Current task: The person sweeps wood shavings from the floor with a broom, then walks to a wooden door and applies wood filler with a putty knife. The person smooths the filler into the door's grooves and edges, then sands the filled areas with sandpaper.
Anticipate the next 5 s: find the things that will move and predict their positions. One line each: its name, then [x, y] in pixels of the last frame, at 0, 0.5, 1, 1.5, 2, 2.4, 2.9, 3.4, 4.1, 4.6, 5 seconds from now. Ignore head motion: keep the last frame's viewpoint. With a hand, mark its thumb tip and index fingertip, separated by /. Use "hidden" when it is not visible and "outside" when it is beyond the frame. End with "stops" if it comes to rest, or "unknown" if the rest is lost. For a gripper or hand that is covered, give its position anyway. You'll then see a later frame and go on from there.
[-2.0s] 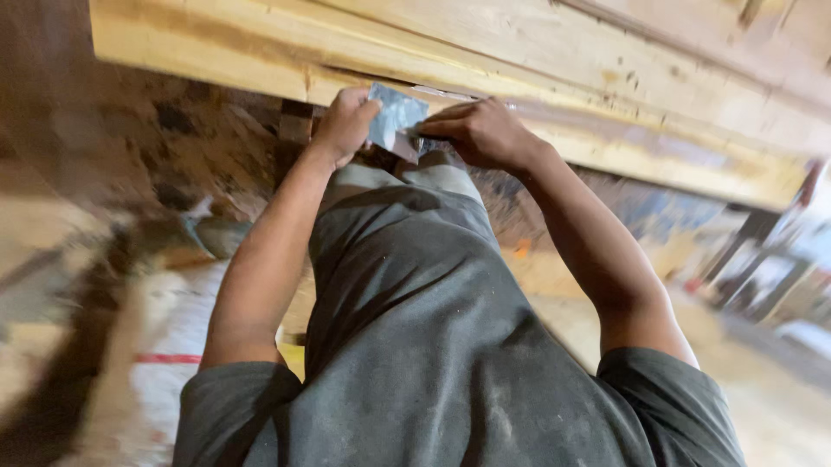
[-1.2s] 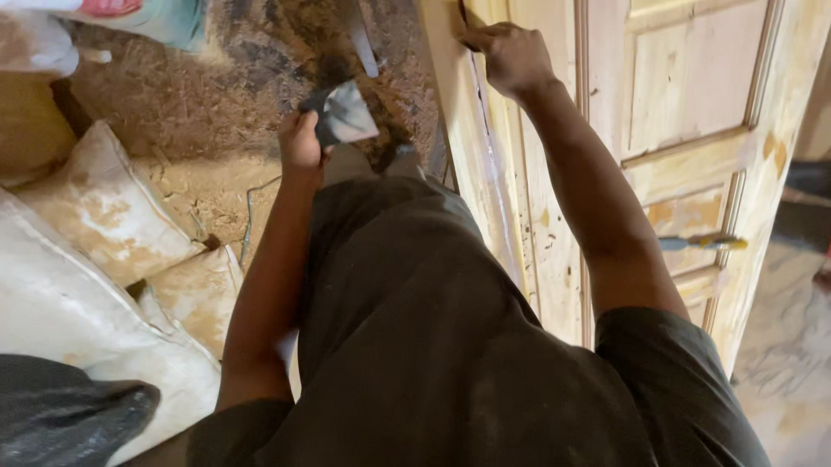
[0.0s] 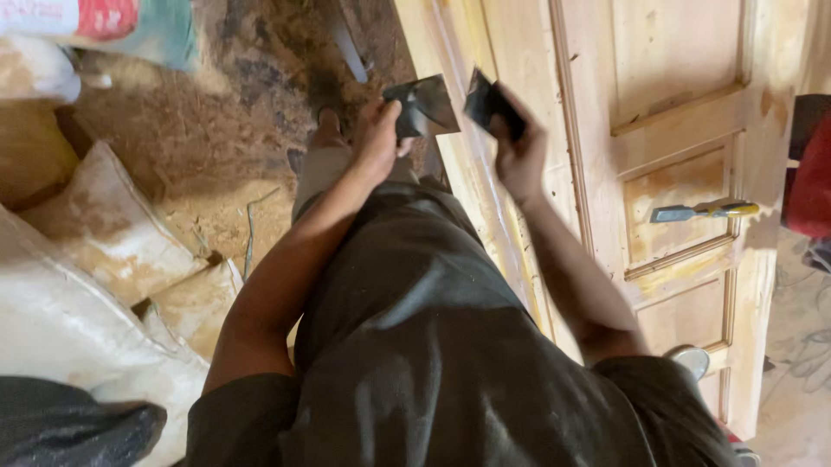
square metal putty scraper: [421, 108] [413, 107] [353, 89] [350, 116] [362, 123] [365, 122] [362, 119] [361, 131] [403, 105] [453, 78] [428, 95]
dark metal putty scraper: [491, 105] [477, 113] [430, 11] [464, 111] [473, 116] [458, 65] [479, 130] [469, 162] [484, 128] [410, 149] [419, 133]
left hand: [396, 101]/[404, 109] [393, 89]/[403, 94] [327, 90]/[335, 98] [324, 118]/[335, 121] [336, 123]/[345, 127] [341, 121]/[349, 130] [338, 118]/[347, 122] [341, 127]/[350, 127] [388, 93]/[391, 107] [439, 53]/[443, 67] [434, 69]/[433, 79]
right hand: [494, 121]/[496, 94] [487, 121]/[462, 109] [454, 18]/[422, 27] [482, 122]/[454, 126] [475, 111]/[457, 101] [488, 80]/[456, 82] [498, 144]/[477, 144] [480, 160]/[464, 144] [484, 142]/[482, 125] [425, 159]/[435, 136] [427, 155]/[428, 127]

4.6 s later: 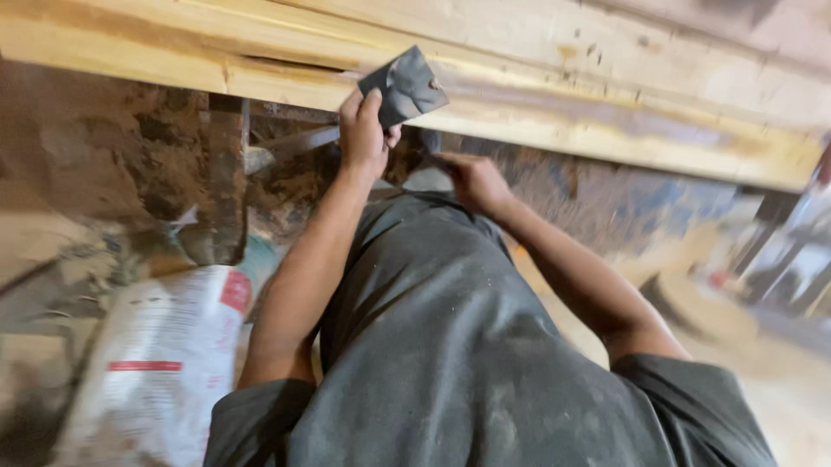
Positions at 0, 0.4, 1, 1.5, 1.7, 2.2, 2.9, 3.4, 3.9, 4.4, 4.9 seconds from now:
square metal putty scraper: [404, 88] [404, 117] [359, 107] [311, 120] [313, 119] [347, 113] [371, 85] [332, 130] [319, 139] [314, 130] [313, 103]
dark metal putty scraper: [441, 161] [434, 148] [471, 106] [433, 107] [413, 110] [389, 126] [489, 109] [468, 113] [379, 112] [355, 141] [367, 168]
left hand: [377, 91]/[391, 93] [386, 100]/[392, 103] [336, 98]/[346, 108] [286, 110]/[298, 120] [288, 109]/[301, 119] [327, 103]/[336, 112] [346, 75]/[357, 84] [310, 120]/[320, 130] [299, 129]/[308, 137] [293, 121]/[306, 127] [291, 97]/[297, 102]
right hand: [457, 153]/[443, 132] [456, 151]/[434, 137] [475, 114]/[475, 112] [433, 130]/[439, 106] [410, 136]/[417, 110] [391, 139]/[392, 114] [490, 116]/[489, 108] [467, 135]/[469, 116] [373, 135]/[384, 116] [356, 157]/[356, 141] [392, 169]/[380, 156]

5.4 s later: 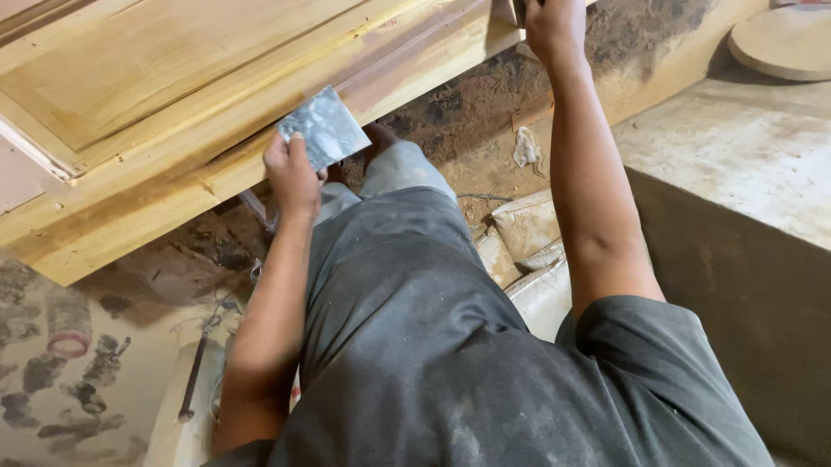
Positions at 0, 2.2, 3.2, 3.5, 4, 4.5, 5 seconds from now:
square metal putty scraper: [323, 130] [338, 109] [309, 135] [270, 152] [295, 176] [264, 231] [260, 207]
dark metal putty scraper: [522, 10] hidden [385, 150] [354, 174] [335, 138] [144, 157] [150, 115]
left hand: [296, 132]/[307, 135] [311, 112]/[323, 112] [289, 144]/[300, 144] [249, 163]/[258, 162] [273, 187]/[283, 179] [256, 237]/[269, 237] [253, 227]/[258, 215]

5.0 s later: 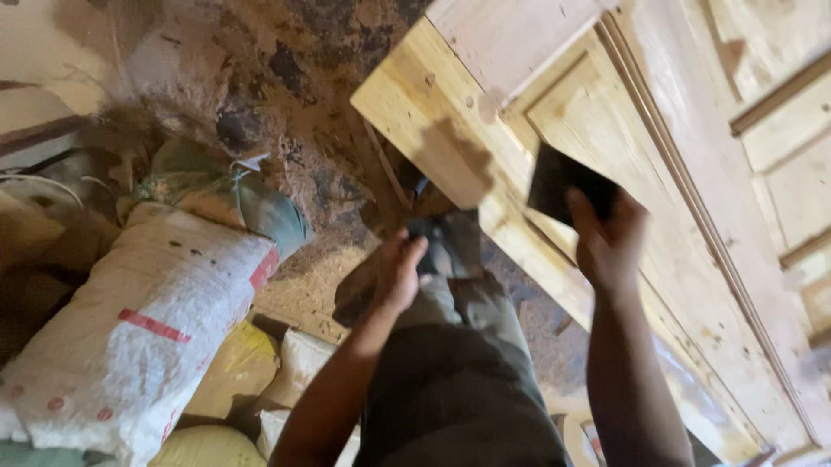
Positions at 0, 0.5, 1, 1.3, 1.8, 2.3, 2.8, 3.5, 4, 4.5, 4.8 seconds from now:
square metal putty scraper: [444, 244] [461, 284] [440, 282] [410, 241] [492, 218] [517, 214] [515, 236] [505, 272] [499, 258] [505, 144] [500, 179]
dark metal putty scraper: [570, 187] [533, 160] [472, 109] [467, 126] [576, 270] [570, 270] [567, 289] [625, 246] [579, 253] [518, 310] [605, 219]
left hand: [421, 243]/[428, 239] [431, 281]/[437, 274] [422, 288]/[417, 273] [383, 255]/[383, 233] [474, 225]/[473, 209] [492, 217]/[497, 199] [496, 237]/[521, 207] [495, 226]/[510, 218] [506, 212]/[503, 221] [466, 136]/[472, 135] [463, 155]/[476, 168]
right hand: [572, 195]/[576, 185] [537, 167]/[537, 144] [495, 140]/[471, 119] [481, 142]/[467, 119] [588, 290]/[595, 282] [594, 279]/[595, 263] [602, 263]/[587, 247] [624, 248]/[632, 222] [589, 247]/[596, 233] [543, 299]/[550, 278] [601, 226]/[605, 212]

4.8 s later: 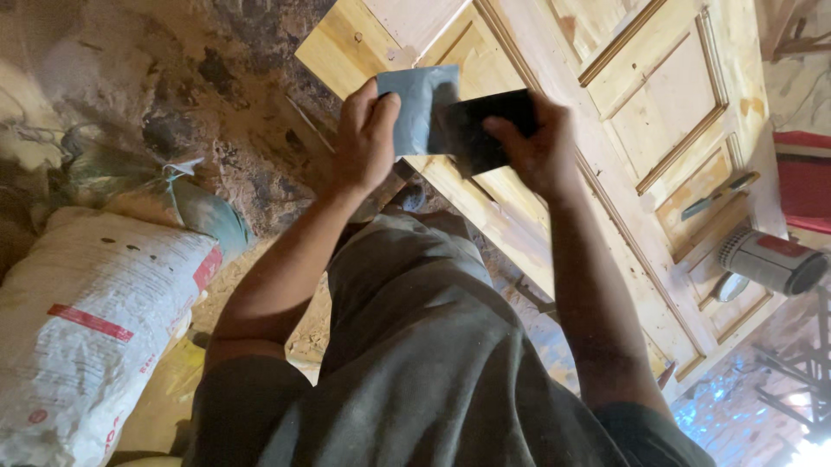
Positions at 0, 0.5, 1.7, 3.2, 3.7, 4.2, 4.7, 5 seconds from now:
square metal putty scraper: [417, 112] [411, 119] [290, 136] [535, 285] [526, 390] [541, 336] [567, 332] [574, 325]
dark metal putty scraper: [492, 131] [480, 131] [383, 39] [542, 348] [519, 435] [532, 388] [564, 351] [587, 361]
left hand: [387, 92]/[398, 106] [385, 115]/[400, 110] [261, 145]/[263, 141] [543, 273]/[544, 276] [536, 383]/[535, 385] [547, 330]/[547, 329] [570, 324]/[568, 325] [576, 318]/[575, 312]
right hand: [490, 135]/[492, 127] [499, 149]/[506, 146] [392, 40]/[397, 39] [541, 355]/[538, 349] [521, 437]/[517, 432] [532, 391]/[536, 386] [563, 365]/[572, 355] [594, 364]/[592, 361]

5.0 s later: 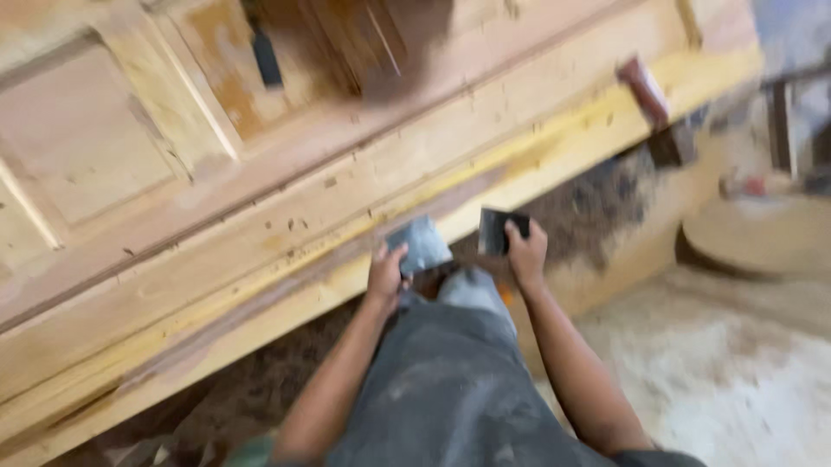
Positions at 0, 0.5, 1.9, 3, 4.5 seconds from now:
square metal putty scraper: [417, 246] [445, 284] [443, 369] [495, 368] [493, 354]
dark metal putty scraper: [501, 232] [514, 255] [478, 332] [527, 297] [529, 291]
left hand: [400, 246]/[400, 238] [428, 290]/[431, 282] [424, 365]/[424, 363] [481, 368]/[483, 359] [479, 358]/[478, 351]
right hand: [508, 225]/[509, 221] [521, 242]/[511, 243] [470, 310]/[456, 320] [497, 297]/[495, 309] [499, 299]/[487, 304]

